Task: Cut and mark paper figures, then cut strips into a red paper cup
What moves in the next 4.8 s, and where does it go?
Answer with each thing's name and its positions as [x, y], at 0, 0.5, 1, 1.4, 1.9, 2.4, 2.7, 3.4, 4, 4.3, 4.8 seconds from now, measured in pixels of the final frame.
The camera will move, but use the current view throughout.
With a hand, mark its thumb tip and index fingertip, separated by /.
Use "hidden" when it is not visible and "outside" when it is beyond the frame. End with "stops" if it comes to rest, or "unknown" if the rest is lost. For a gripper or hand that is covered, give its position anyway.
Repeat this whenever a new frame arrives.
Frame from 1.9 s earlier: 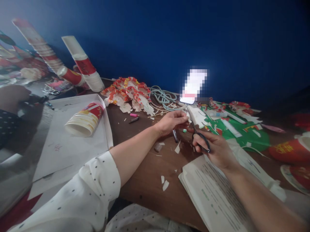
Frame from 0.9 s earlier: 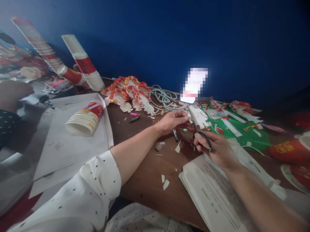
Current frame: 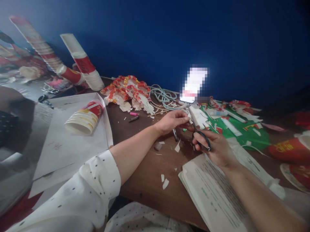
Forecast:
black-handled scissors: [197, 130] [197, 131] [197, 131] [194, 134] [217, 126] [215, 125] [214, 125] [210, 126] [215, 126] [216, 124] [230, 122]
white paper figure: [199, 117] [198, 117] [196, 117] [180, 103] [200, 124] [206, 124] [205, 125] [203, 126] [203, 128] [203, 129] [211, 124]
black pen: [175, 134] [175, 134] [175, 134] [175, 134] [186, 131] [197, 128] hidden hidden hidden hidden [175, 120]
left hand: [192, 118]/[187, 119] [192, 118]/[186, 119] [192, 119]/[186, 120] [176, 106]/[173, 107] [194, 125]/[192, 125] [197, 129]/[201, 124] [198, 131]/[201, 126] [196, 129]/[198, 128] [199, 127]/[197, 127] [201, 129]/[196, 129] [200, 133]/[196, 133]
right hand: [194, 134]/[189, 131] [193, 136]/[189, 133] [194, 135]/[189, 132] [188, 142]/[188, 134] [203, 128]/[206, 121] [203, 127]/[206, 122] [202, 127]/[205, 123] [196, 130]/[203, 122] [202, 128]/[204, 121] [204, 127]/[206, 122] [213, 123]/[220, 118]

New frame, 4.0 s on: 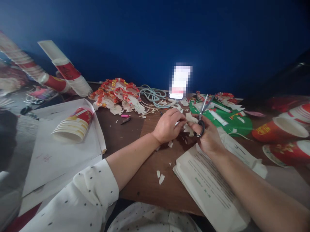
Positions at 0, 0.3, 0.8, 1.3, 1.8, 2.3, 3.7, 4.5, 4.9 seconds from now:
black-handled scissors: [201, 118] [202, 117] [214, 113] [212, 115] [206, 116] [205, 116] [186, 128] [182, 128] [182, 127]
white paper figure: [190, 122] [191, 123] [198, 117] [196, 118] [189, 118] [189, 116] [179, 107] stops
black pen: hidden hidden [164, 117] hidden hidden hidden [164, 131] stops
left hand: [186, 121]/[185, 121] [188, 123]/[185, 123] [189, 127]/[185, 127] [176, 116]/[180, 111] [186, 121]/[183, 120] [184, 120]/[181, 119] [174, 110]/[172, 110] [171, 106]/[168, 107] [174, 107]/[170, 109]
right hand: [189, 122]/[191, 115] [192, 120]/[193, 115] [199, 115]/[205, 111] [197, 117]/[203, 111] [191, 120]/[196, 114] [191, 120]/[196, 114] [179, 132]/[179, 124] [176, 133]/[175, 129] [177, 131]/[175, 128]

